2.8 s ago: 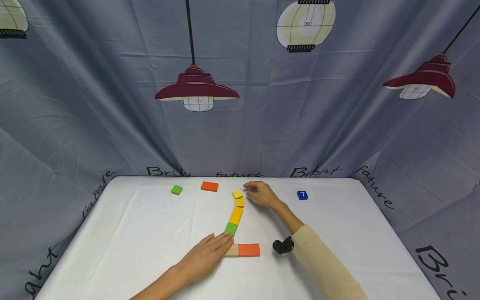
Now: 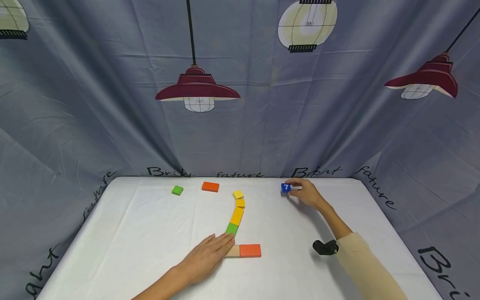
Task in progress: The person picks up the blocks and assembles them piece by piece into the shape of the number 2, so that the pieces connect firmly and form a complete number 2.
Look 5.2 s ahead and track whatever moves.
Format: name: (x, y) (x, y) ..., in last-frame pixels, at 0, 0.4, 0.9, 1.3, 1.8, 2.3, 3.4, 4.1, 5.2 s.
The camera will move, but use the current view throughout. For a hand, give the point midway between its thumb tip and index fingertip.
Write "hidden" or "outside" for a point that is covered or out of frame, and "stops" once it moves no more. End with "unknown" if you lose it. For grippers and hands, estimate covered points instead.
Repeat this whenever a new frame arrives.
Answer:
blue block with number 7: (286, 187) (272, 182) (255, 179) (245, 181) (237, 183) (235, 185) (233, 188) stops
right hand: (292, 188) (277, 183) (261, 180) (250, 182) (242, 184) (241, 185) (239, 186) (239, 186) (242, 191)

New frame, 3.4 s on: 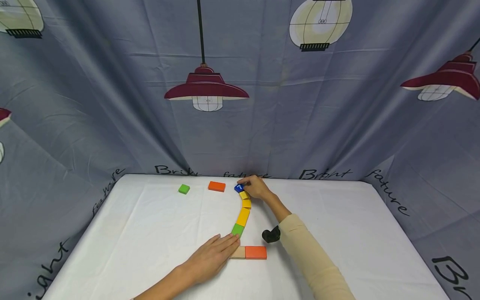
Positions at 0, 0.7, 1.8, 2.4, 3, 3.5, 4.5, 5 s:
orange rectangular block: (217, 187) (217, 187) (217, 187) (217, 187) (217, 187) (218, 186) (225, 185) (227, 185)
right hand: (246, 186) (245, 186) (248, 191) (248, 203) unknown

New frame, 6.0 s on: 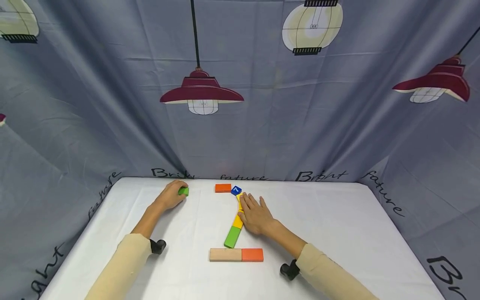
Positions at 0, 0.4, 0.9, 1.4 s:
small green square block: (184, 192) (199, 189) (208, 188) hidden
left hand: (190, 191) (206, 189) (215, 188) unknown

